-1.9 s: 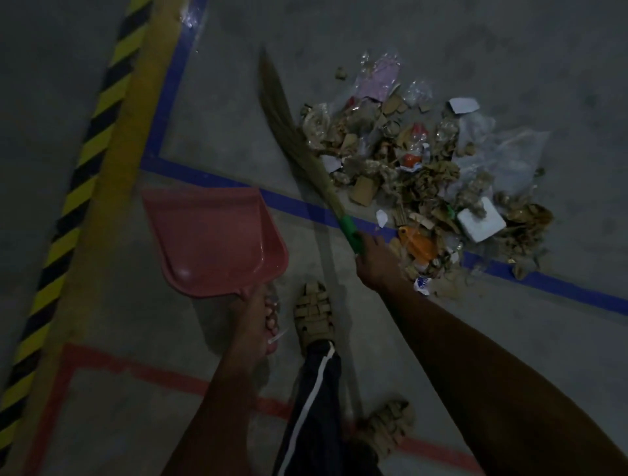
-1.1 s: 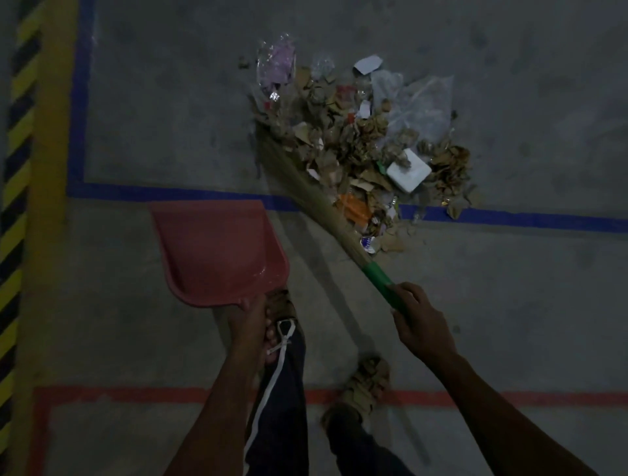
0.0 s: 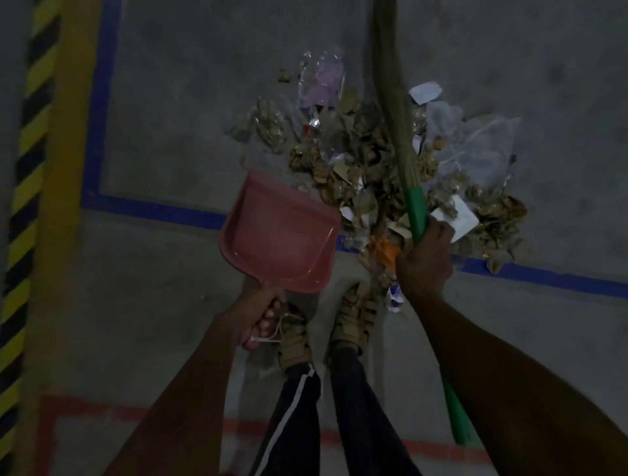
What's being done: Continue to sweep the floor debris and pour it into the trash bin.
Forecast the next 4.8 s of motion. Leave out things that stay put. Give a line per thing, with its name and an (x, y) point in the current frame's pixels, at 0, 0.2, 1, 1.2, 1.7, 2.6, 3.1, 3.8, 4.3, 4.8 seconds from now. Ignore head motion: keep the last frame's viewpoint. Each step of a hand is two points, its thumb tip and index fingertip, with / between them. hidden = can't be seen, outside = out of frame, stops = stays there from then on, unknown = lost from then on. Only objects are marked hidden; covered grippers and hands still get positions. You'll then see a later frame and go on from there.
pink plastic dustpan: (280, 236) (295, 245) (315, 221) (318, 220) (321, 221) (341, 199) (82, 303) hidden hidden hidden
grass broom with green handle: (414, 194) (414, 190) (420, 209) (395, 207) (439, 224) (425, 210) (477, 247) hidden hidden hidden
pile of cardboard and plastic scraps: (378, 167) (378, 167) (367, 178) (363, 192) (363, 197) (352, 170) (185, 139) hidden hidden hidden
purple plastic wrapper: (322, 80) (322, 80) (322, 80) (311, 87) (292, 79) stops
left hand: (282, 300)/(274, 305) (291, 303)/(283, 303) (300, 262)/(295, 260) (308, 250)/(304, 251) (312, 253)/(308, 256) (332, 257)/(325, 261) outside unknown
right hand: (413, 249)/(431, 227) (400, 232)/(432, 218) (417, 253)/(430, 227) (404, 267)/(416, 242) (430, 274)/(444, 243) (437, 295)/(444, 257) outside/(576, 400) unknown

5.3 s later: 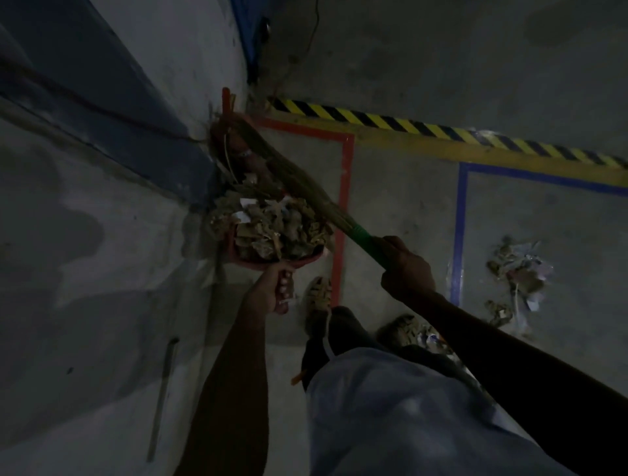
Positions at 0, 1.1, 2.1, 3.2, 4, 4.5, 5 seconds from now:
pink plastic dustpan: (275, 240) (269, 260) (310, 179) (312, 186) (315, 253) (315, 254) (376, 252)
grass broom with green handle: (348, 226) (390, 236) (386, 190) (404, 249) (381, 313) (370, 314) (448, 323)
left hand: (294, 275)/(281, 278) (285, 280)/(273, 283) (340, 209)/(343, 216) (327, 221)/(326, 225) (334, 289)/(331, 295) (332, 290)/(330, 296) (381, 290)/(379, 297)
right hand: (387, 277)/(373, 240) (416, 303)/(413, 262) (408, 216)/(401, 203) (399, 266)/(402, 258) (379, 335)/(383, 322) (375, 339)/(374, 326) (433, 341)/(444, 335)

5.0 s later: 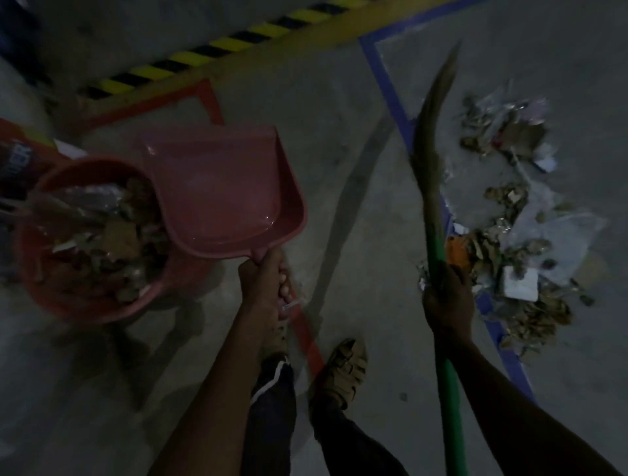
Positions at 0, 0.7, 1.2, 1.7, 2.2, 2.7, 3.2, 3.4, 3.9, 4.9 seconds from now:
pink plastic dustpan: (226, 191) (313, 108) (377, 75) (389, 130) (415, 146) (421, 120) outside outside (502, 21) (498, 55)
grass broom with green handle: (436, 245) (395, 158) (452, 178) (478, 274) (460, 250) (503, 259) (520, 150) (497, 126) (512, 183) (486, 244)
purple plastic wrapper: (531, 110) (531, 110) (541, 97) (551, 147) (565, 158) (582, 160) (582, 121) (582, 121) (613, 107) outside
left hand: (283, 253)/(280, 266) (335, 177)/(330, 180) (383, 148)/(377, 148) (386, 203)/(381, 203) (404, 221)/(401, 224) (412, 196)/(410, 199) (455, 86)/(452, 81) (468, 75)/(465, 74) (472, 90)/(471, 86) (468, 124)/(469, 121)
right hand: (428, 286)/(440, 266) (404, 186)/(402, 175) (447, 179)/(451, 183) (464, 281)/(474, 277) (442, 259)/(461, 253) (479, 269)/(500, 264) (516, 153)/(526, 152) (495, 123)/(492, 123) (499, 194)/(511, 191) (459, 271)/(481, 263)

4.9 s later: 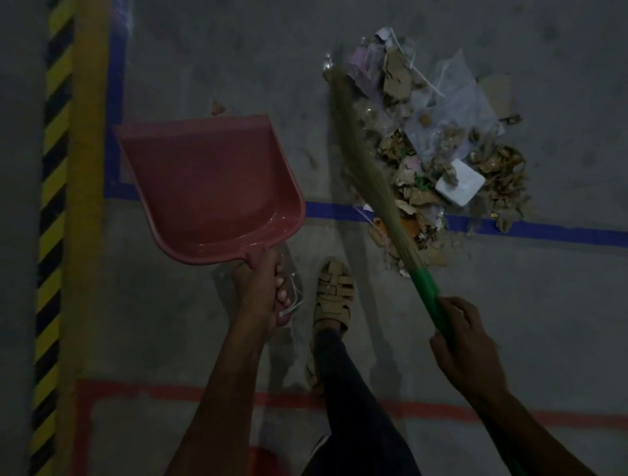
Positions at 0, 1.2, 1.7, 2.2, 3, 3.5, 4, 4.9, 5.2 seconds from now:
pink plastic dustpan: (214, 189) (225, 186) (341, 177) (338, 216) (351, 218) (367, 216) (364, 217) (383, 208) (372, 211)
grass broom with green handle: (419, 275) (423, 245) (433, 217) (472, 244) (463, 257) (418, 259) (459, 276) (418, 278) (452, 282)
white foam block: (459, 183) (459, 183) (459, 183) (459, 183) (459, 183) (415, 179) (414, 182) (387, 186) (386, 190)
orange plastic piece: (404, 229) (404, 229) (404, 229) (404, 229) (404, 229) (380, 236) (363, 237) (379, 228) (374, 229)
translucent plastic bag: (451, 113) (451, 113) (451, 113) (451, 113) (451, 113) (435, 116) (438, 133) (453, 118) (448, 126)
purple plastic wrapper: (366, 67) (359, 60) (380, 70) (372, 94) stops
left hand: (280, 255)/(280, 270) (279, 244)/(277, 255) (332, 243)/(326, 249) (314, 268)/(310, 271) (310, 249)/(310, 247) (329, 243)/(329, 243) (329, 246)/(326, 246) (348, 242)/(345, 241) (336, 243)/(335, 240)
right hand: (436, 337)/(438, 303) (438, 296)/(441, 270) (418, 259)/(438, 236) (447, 273)/(479, 263) (435, 283)/(463, 273) (397, 297)/(419, 281) (433, 303)/(459, 289) (403, 317)/(423, 299) (430, 315)/(452, 300)

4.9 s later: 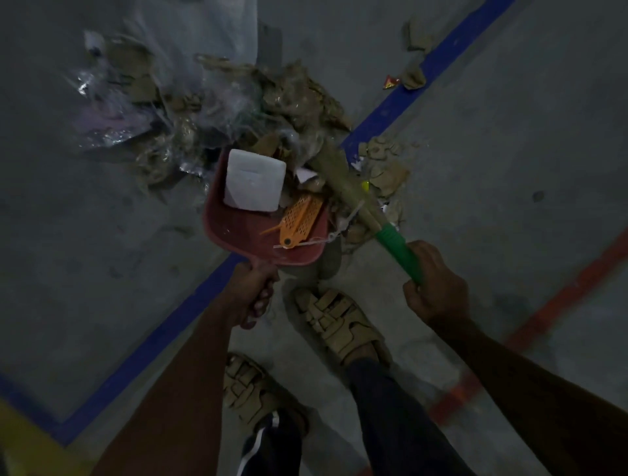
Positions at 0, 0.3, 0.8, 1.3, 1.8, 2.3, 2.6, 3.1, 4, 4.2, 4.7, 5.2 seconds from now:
pink plastic dustpan: (268, 209) (263, 223) (271, 198) (266, 223) (236, 231) (231, 233) (185, 224) hidden hidden hidden hidden hidden
grass broom with green handle: (383, 231) (418, 198) (391, 193) (364, 253) (365, 224) (339, 248) (335, 242) hidden hidden hidden hidden hidden
white foam block: (255, 181) (259, 184) (271, 158) (247, 202) (232, 213) (226, 224) (195, 217) outside hidden hidden hidden outside
orange plastic piece: (299, 221) (297, 225) (303, 204) (292, 238) (269, 244) (269, 241) (256, 227) outside hidden hidden hidden outside
translucent plastic bag: (201, 49) (209, 63) (215, 68) (187, 79) (148, 99) (122, 118) (84, 117) (96, 106) (113, 91) stops
purple plastic wrapper: (113, 124) (113, 124) (113, 124) (113, 124) (113, 124) (50, 129) (29, 126) hidden hidden (62, 113) stops
left hand: (275, 278)/(266, 286) (266, 290)/(256, 295) (269, 260)/(259, 263) (271, 285)/(263, 291) (248, 298)/(236, 308) (252, 292)/(242, 303) (235, 302)/(218, 324) unknown
right hand: (409, 285)/(408, 246) (433, 255)/(439, 216) (417, 245)/(415, 207) (398, 302)/(388, 261) (397, 277)/(394, 239) (382, 299)/(370, 259) (396, 311)/(378, 255) unknown

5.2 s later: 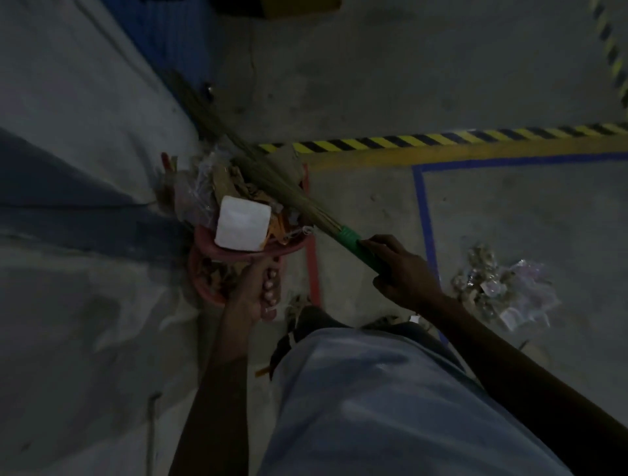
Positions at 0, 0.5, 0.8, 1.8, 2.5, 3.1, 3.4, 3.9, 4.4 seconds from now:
pink plastic dustpan: (253, 218) (203, 272) (201, 285) (302, 227) (364, 212) (354, 221) (363, 226) (329, 209) (272, 195)
grass broom with green handle: (336, 231) (261, 253) (259, 246) (428, 266) (431, 251) (396, 236) (422, 254) (384, 251) (339, 259)
white foam block: (242, 224) (225, 276) (219, 260) stops
orange plastic piece: (277, 230) (253, 265) (247, 262) (252, 233) stops
left hand: (279, 268)/(268, 278) (221, 296)/(208, 301) (221, 301)/(211, 305) (321, 268)/(312, 270) (377, 247)/(374, 248) (362, 250)/(360, 252) (367, 255)/(365, 257) (342, 241)/(341, 242) (290, 226)/(290, 229)
right hand: (375, 282)/(362, 243) (300, 289)/(284, 260) (299, 287)/(284, 254) (435, 298)/(441, 278) (434, 267)/(435, 257) (396, 247)/(396, 239) (420, 260)/(423, 254) (389, 268)/(391, 261) (331, 258)/(327, 249)

